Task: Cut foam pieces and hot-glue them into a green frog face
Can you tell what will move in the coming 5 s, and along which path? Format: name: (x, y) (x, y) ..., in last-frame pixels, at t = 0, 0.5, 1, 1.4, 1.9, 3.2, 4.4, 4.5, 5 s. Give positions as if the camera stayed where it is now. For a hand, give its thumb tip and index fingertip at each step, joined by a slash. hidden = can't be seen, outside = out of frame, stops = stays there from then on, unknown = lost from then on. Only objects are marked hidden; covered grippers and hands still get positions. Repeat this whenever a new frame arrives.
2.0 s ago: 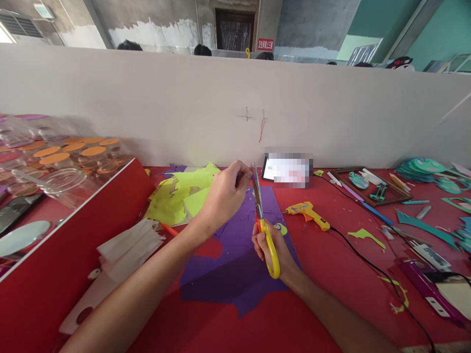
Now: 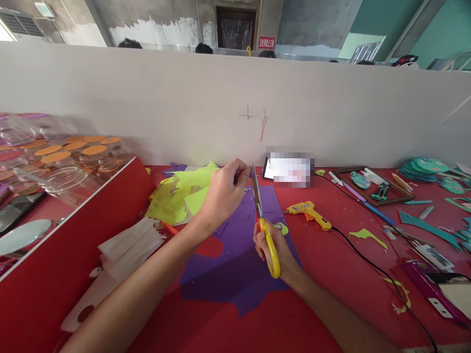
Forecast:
scissors with red and yellow handles: (262, 223) (262, 222) (258, 219) (235, 238) (231, 249) stops
purple foam strip: (249, 173) (249, 174) (240, 159) (241, 166) (266, 175) (281, 202) (294, 201) (306, 199) (305, 198)
left hand: (246, 173)/(248, 179) (246, 172)/(247, 180) (237, 162)/(242, 157) (240, 151)/(238, 155) (260, 176)/(256, 174) (270, 205)/(267, 204) (268, 204)/(267, 206) (265, 211)/(263, 209) (250, 215)/(257, 217)
right hand: (254, 228)/(255, 235) (251, 231)/(257, 236) (251, 228)/(258, 233) (240, 248)/(242, 238) (269, 216)/(264, 210) (275, 205)/(274, 200) (287, 199)/(286, 203) (302, 194)/(299, 202) (300, 193)/(299, 201)

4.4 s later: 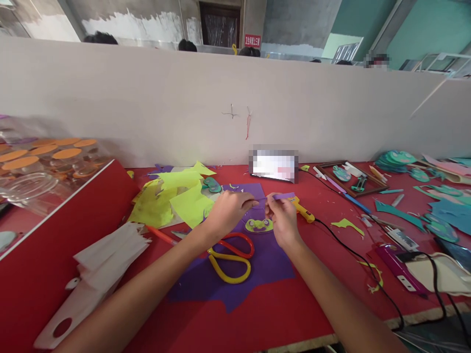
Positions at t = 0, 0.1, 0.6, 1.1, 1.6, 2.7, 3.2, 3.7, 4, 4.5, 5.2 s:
purple foam strip: (277, 197) (288, 194) (288, 193) (287, 194) (287, 194) (288, 194) (287, 194) (266, 199) (255, 194) (261, 200) (237, 185)
green and purple foam frog face: (259, 226) (259, 226) (259, 226) (260, 225) (255, 219) (269, 238) (249, 220) stops
yellow hot glue gun: (298, 207) (298, 207) (298, 207) (298, 207) (298, 207) (298, 207) (298, 207) (298, 207) (298, 207) (291, 203) (288, 196)
left hand: (253, 202)/(252, 204) (251, 208)/(250, 207) (238, 214)/(244, 215) (244, 223)/(249, 222) (246, 212)/(251, 208) (259, 231)/(268, 222) (238, 211)/(240, 214) (253, 212)/(258, 206) (249, 208)/(248, 210) (259, 215)/(255, 221) (245, 198)/(237, 205)
right hand: (270, 195)/(270, 200) (284, 190)/(283, 198) (283, 189)/(283, 197) (282, 189)/(283, 196) (282, 191)/(283, 195) (282, 190)/(284, 195) (281, 190)/(282, 195) (257, 203)/(257, 205) (261, 201)/(260, 201) (292, 203)/(303, 207) (283, 204)/(294, 202)

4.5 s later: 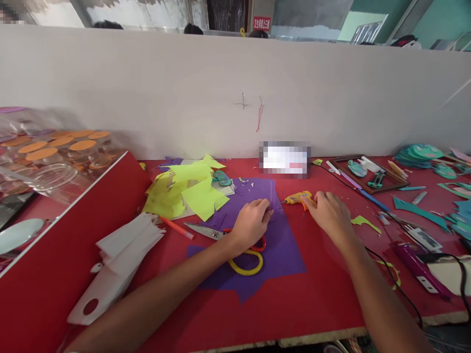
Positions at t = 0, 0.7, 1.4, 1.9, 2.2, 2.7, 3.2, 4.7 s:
purple foam strip: (272, 194) (247, 178) (242, 175) (246, 176) (246, 176) (247, 179) (247, 179) (255, 189)
yellow hot glue gun: (302, 198) (300, 190) (283, 198) stops
left hand: (270, 210)/(266, 215) (256, 192)/(248, 198) (254, 189)/(249, 193) (254, 190)/(248, 197) (254, 190)/(247, 192) (254, 191)/(250, 195) (253, 191)/(248, 195) (255, 203)/(252, 204)
right hand: (303, 197)/(315, 202) (295, 198)/(305, 197) (282, 205)/(289, 206) (284, 205)/(288, 206) (284, 206)/(289, 207) (285, 205)/(289, 206) (282, 205)/(290, 205) (279, 206)/(288, 206)

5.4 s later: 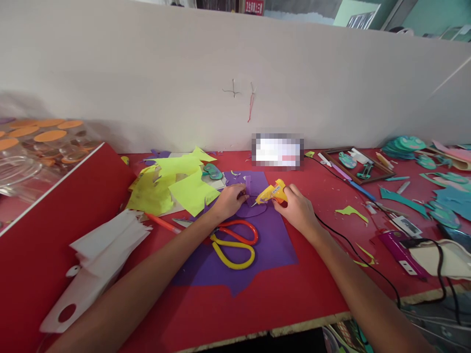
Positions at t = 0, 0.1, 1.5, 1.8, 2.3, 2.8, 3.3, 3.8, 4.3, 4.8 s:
purple foam strip: (248, 183) (249, 183) (251, 184) (250, 185) (251, 187) (253, 191) (255, 196) (250, 199) stops
left hand: (246, 196)/(244, 199) (246, 196)/(245, 199) (247, 197)/(246, 200) (250, 193)/(247, 197) (247, 180)/(256, 191) (252, 184)/(255, 195) (255, 191)/(252, 194) (252, 193)/(252, 191) stops

